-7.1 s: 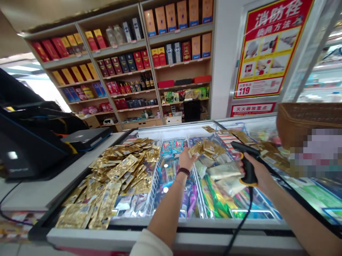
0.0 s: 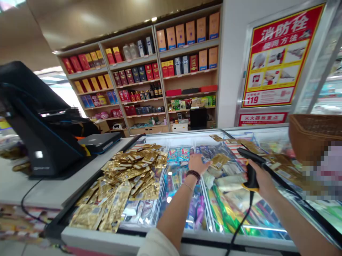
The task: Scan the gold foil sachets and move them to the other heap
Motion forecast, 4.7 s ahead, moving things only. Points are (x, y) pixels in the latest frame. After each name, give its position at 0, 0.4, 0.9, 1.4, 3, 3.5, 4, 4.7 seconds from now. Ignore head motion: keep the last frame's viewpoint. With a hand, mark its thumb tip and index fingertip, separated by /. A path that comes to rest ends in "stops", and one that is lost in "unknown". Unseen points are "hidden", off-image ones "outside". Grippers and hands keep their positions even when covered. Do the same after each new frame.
black and yellow barcode scanner: hidden (247, 167) (227, 167) (209, 170) hidden hidden (270, 172) (269, 177)
gold foil sachet: (219, 161) (217, 157) (199, 156) (189, 154) (114, 163) hidden hidden hidden
left hand: (208, 162)/(204, 159) (211, 164)/(207, 159) (195, 154)/(193, 155) (184, 153)/(183, 154) (126, 167)/(127, 159) (149, 165)/(151, 160) (214, 166)/(217, 159) (238, 147)/(232, 143)

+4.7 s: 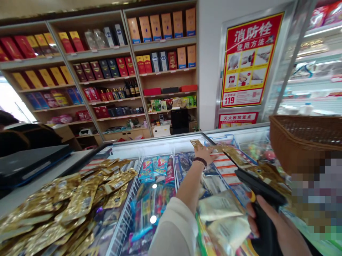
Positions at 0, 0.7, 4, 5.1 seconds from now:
black and yellow barcode scanner: (263, 210) (211, 197) (233, 195) (202, 218)
gold foil sachet: (197, 145) (171, 167) (170, 171) (164, 181)
left hand: (219, 156)/(212, 149) (184, 184)/(183, 175) (169, 175)/(165, 170) (160, 186)/(151, 182)
right hand: (251, 193)/(251, 201) (197, 185)/(206, 192) (220, 183)/(225, 186) (185, 214)/(201, 230)

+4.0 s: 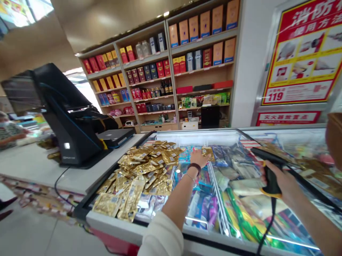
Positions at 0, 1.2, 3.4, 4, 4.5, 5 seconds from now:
black and yellow barcode scanner: (270, 171) (243, 175) (320, 193) outside outside outside
bunch of gold foil sachets: (313, 173) (313, 173) (313, 173) (313, 173) (317, 172) (251, 162)
left hand: (208, 155)/(203, 152) (201, 161)/(194, 158) (191, 157)/(196, 156) (327, 186)/(310, 156) outside/(317, 162) (253, 153)/(244, 154)
right hand: (258, 161)/(263, 166) (230, 170)/(241, 185) (303, 179)/(313, 186) outside unknown

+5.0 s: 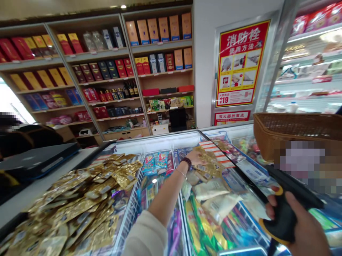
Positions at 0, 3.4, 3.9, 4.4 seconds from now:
black and yellow barcode scanner: (287, 205) (224, 178) (232, 185) (221, 182)
bunch of gold foil sachets: (208, 164) (193, 167) stops
gold foil sachet: hidden hidden (188, 164) (174, 168)
left hand: (210, 155)/(202, 157) (144, 163)/(147, 158) (192, 168)/(187, 164) (173, 165)/(168, 164)
right hand: (274, 188)/(274, 191) (214, 171)/(221, 175) (220, 173)/(224, 178) (208, 174)/(213, 178)

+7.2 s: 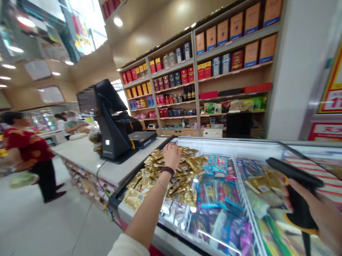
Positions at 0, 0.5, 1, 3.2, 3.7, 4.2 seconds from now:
black and yellow barcode scanner: (298, 192) outside outside hidden hidden outside
gold foil sachet: hidden (273, 174) (255, 168) hidden (161, 154) hidden
left hand: (179, 149)/(179, 147) (287, 182)/(265, 172) (250, 170)/(247, 167) unknown
right hand: (274, 183)/(284, 186) outside (328, 190)/(336, 207) unknown

